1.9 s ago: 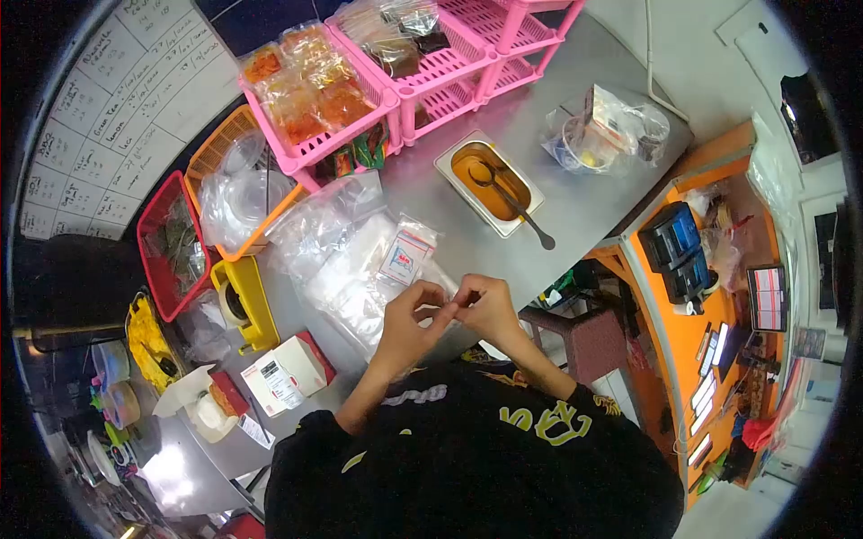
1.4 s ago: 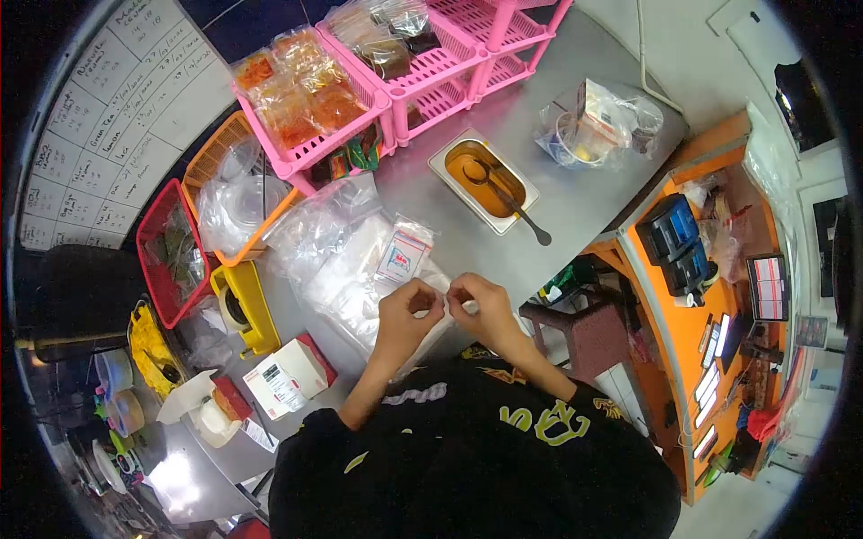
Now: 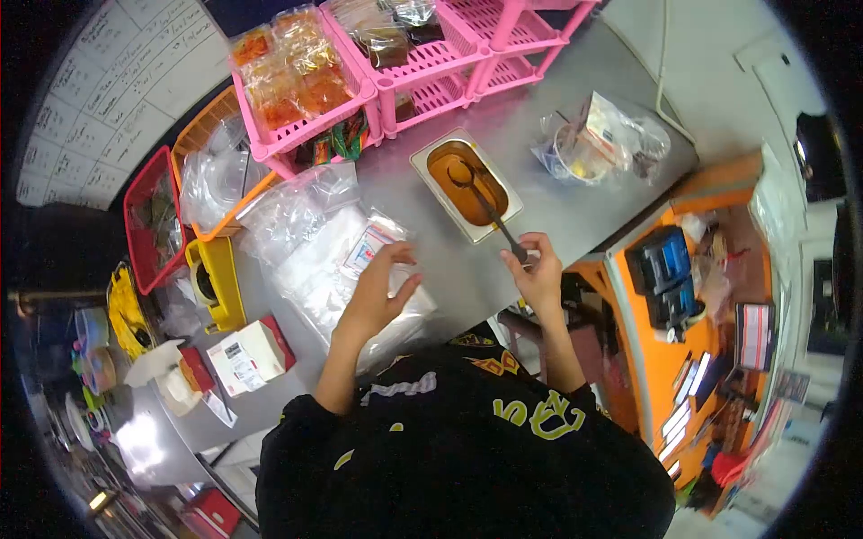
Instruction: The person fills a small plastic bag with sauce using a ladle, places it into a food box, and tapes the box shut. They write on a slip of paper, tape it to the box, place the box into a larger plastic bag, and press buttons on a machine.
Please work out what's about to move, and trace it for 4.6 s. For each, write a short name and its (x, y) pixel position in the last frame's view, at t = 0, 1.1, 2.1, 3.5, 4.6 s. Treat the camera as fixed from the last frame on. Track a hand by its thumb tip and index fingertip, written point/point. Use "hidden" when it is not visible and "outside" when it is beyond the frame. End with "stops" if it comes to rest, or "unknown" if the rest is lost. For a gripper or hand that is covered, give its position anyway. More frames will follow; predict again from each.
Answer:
small clear zip bag: (409, 267) (424, 266) (460, 262) (454, 237) (432, 259)
dark long-handled ladle: (488, 209) (495, 194) (501, 189) (504, 229) (519, 190)
rectangular metal sauce pan: (465, 186) (465, 186) (485, 201) stops
left hand: (419, 280)/(410, 248) (429, 266)/(419, 262) (460, 253)/(456, 253) (444, 227)/(451, 223) (421, 250)/(424, 249)
right hand: (514, 248)/(528, 243) (504, 179)/(494, 183) (519, 170)/(509, 175) (535, 237)/(524, 237) (535, 160)/(528, 169)

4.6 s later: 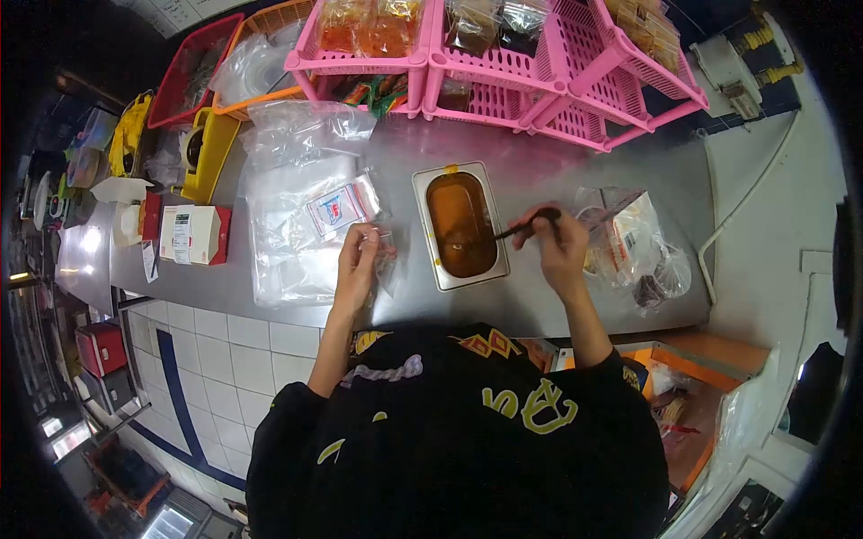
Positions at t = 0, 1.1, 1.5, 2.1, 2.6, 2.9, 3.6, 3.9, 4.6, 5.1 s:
small clear zip bag: (380, 248) (373, 239) (382, 239) (401, 224) (375, 208) (371, 216) (423, 279) (546, 343) (599, 374) (610, 394)
dark long-handled ladle: (502, 236) (496, 205) (491, 205) (512, 218) (475, 269) stops
clear carrier bag of packed food: (631, 245) (631, 245) (631, 245) (631, 245) (631, 245) (622, 246) (706, 484) outside (693, 534) outside
left hand: (374, 234)/(380, 235) (378, 247)/(371, 246) (383, 246)/(377, 247) (402, 231)/(397, 229) (375, 218)/(371, 214) (369, 224)/(367, 219) (416, 287)/(425, 258) (543, 346)/(542, 335) (602, 381)/(596, 367) (605, 403)/(601, 398)
right hand: (533, 217)/(522, 221) (538, 163)/(529, 171) (548, 182)/(536, 186) (580, 223)/(567, 223) (593, 271)/(635, 284) (652, 260)/(659, 254) unknown

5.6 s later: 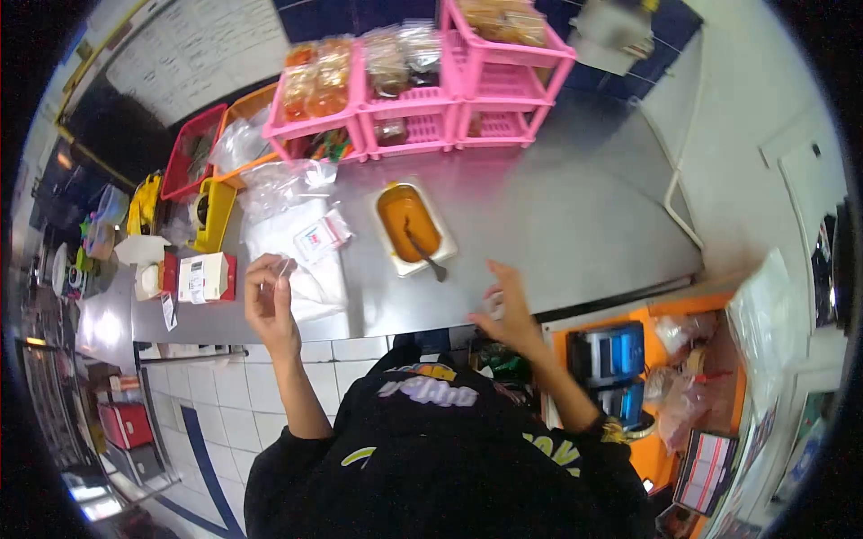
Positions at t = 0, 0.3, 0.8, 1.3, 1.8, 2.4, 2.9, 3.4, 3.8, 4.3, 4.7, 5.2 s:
small clear zip bag: (280, 271) (267, 265) (298, 230) (313, 231) (336, 208) (354, 192) stops
dark long-handled ladle: (421, 251) (417, 240) (430, 238) (443, 239) (449, 214) (460, 186) (456, 187) (456, 187) (455, 186) (454, 185) (454, 184) (460, 177)
left hand: (284, 279)/(280, 280) (270, 272)/(265, 272) (307, 234)/(299, 231) (321, 238)/(312, 236) (346, 216)/(334, 210) (368, 198)/(353, 180) (367, 202)/(352, 182) (369, 201)/(353, 181) (369, 200)/(353, 180) (369, 200)/(353, 179) (369, 200)/(350, 172) (374, 203)/(347, 168)
right hand: (474, 310)/(487, 269) (449, 256)/(443, 252) (486, 261)/(473, 260) (497, 261)/(484, 260) (516, 234)/(502, 235) (537, 209)/(523, 212) (536, 210)/(523, 212) (535, 209)/(523, 211) (531, 207)/(521, 208) (532, 206)/(521, 207) (531, 204)/(519, 204) (543, 199)/(529, 201)

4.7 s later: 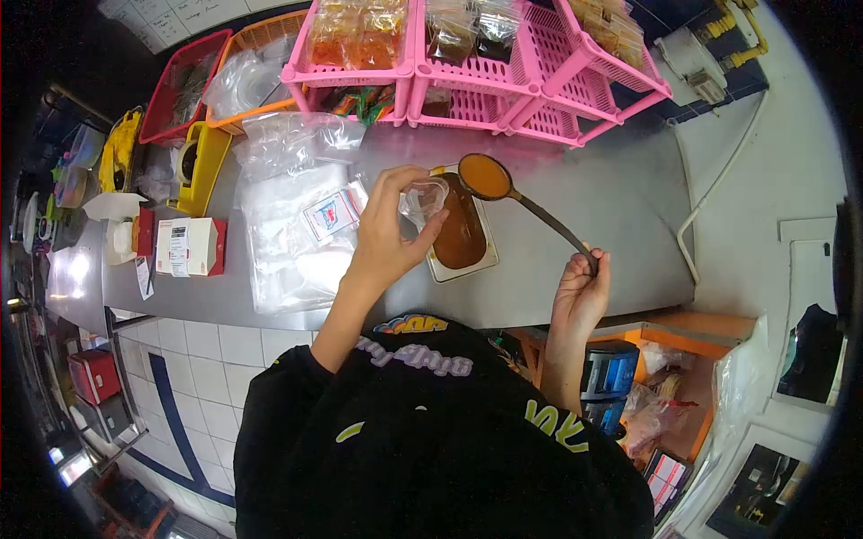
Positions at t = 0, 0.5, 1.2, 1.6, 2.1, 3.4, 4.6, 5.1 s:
small clear zip bag: (423, 201) (426, 201) (449, 198) (451, 200) (454, 194) (460, 183) (232, 319) (156, 387)
dark long-handled ladle: (533, 206) (542, 201) (535, 207) (536, 210) (546, 214) (545, 222) (460, 259) (460, 259)
left hand: (440, 212)/(425, 173) (442, 213)/(420, 166) (472, 210)/(429, 154) (474, 206)/(424, 152) (472, 201)/(427, 148) (485, 196)/(432, 142) (257, 316)/(180, 319) (148, 387)/(137, 376)
right hand: (609, 256)/(598, 253) (623, 256)/(610, 254) (628, 258)/(613, 259) (640, 268)/(618, 262) (656, 285)/(630, 274) (643, 324)/(626, 302) (408, 287)/(446, 269) (157, 381)/(154, 377)

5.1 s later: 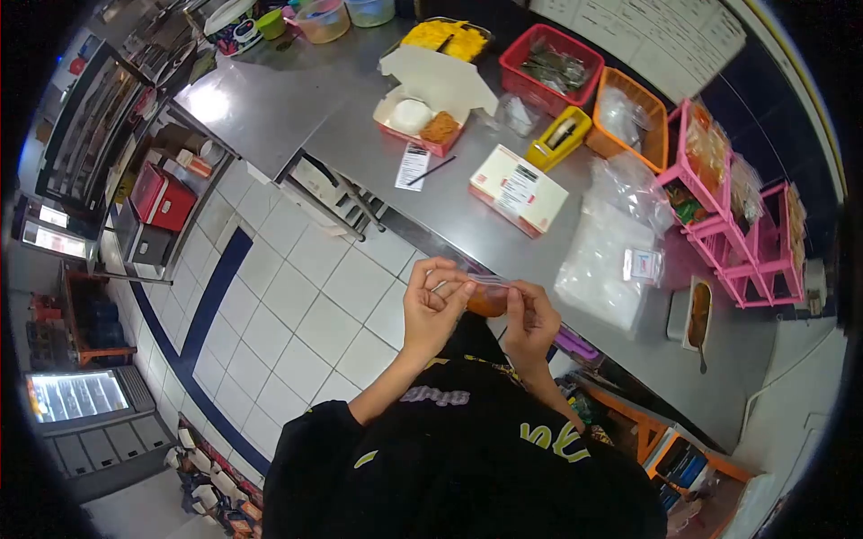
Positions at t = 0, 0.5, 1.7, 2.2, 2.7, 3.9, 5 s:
small clear zip bag: (487, 295) (394, 141) (416, 59) (398, 62) (399, 100) hidden hidden
cardboard food box with red logo: (422, 119) (422, 119) (422, 119) (422, 119) (421, 118) (420, 140) (421, 141)
left hand: (469, 286)/(451, 263) (382, 135)/(362, 116) (408, 71)/(415, 72) (377, 69)/(382, 63) (394, 63)/(399, 58) (395, 92)/(399, 88) (383, 130)/(416, 94)
right hand: (512, 292)/(508, 285) (405, 141)/(407, 137) (427, 34)/(428, 35) (418, 56)/(416, 50) (464, 84)/(476, 75) (438, 138)/(453, 124) (415, 155)/(414, 117)

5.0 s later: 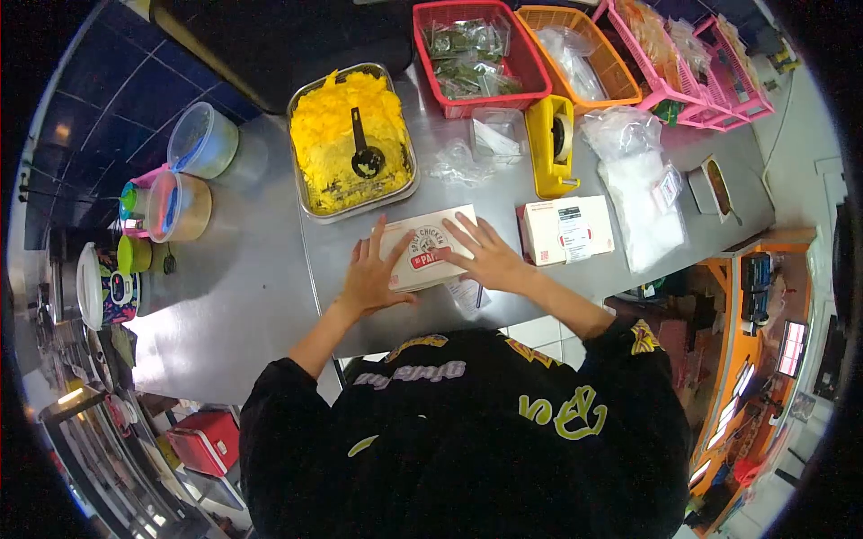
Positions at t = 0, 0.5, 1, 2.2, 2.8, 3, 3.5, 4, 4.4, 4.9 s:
cardboard food box with red logo: (429, 248) (434, 242) (434, 235) (421, 233) (415, 231) (419, 231) (420, 230) (421, 231) (432, 229) (486, 232)
white printed paper slip: (467, 298) (467, 298) (467, 298) (486, 243) (431, 234) (432, 235) (432, 234) (432, 237) (441, 237) (487, 231)
strip of clear tape: hidden hidden hidden hidden hidden hidden (571, 179) (534, 204) (451, 194) hidden
left hand: (415, 294)/(410, 231) (431, 286)/(418, 234) (440, 269)/(414, 229) (417, 251)/(415, 230) (428, 248)/(424, 218) (426, 239)/(420, 206) (430, 242)/(418, 199) (430, 249)/(417, 202) (432, 249)/(435, 219) (560, 243)/(568, 219)
right hand: (467, 286)/(435, 256) (573, 172)/(570, 173) (589, 193)/(591, 196) (496, 235)/(494, 212) (476, 221)/(481, 197) (580, 174)/(587, 178) (581, 170)/(575, 171) (536, 200)/(537, 201) (462, 204)/(473, 174) (632, 214)/(632, 207)

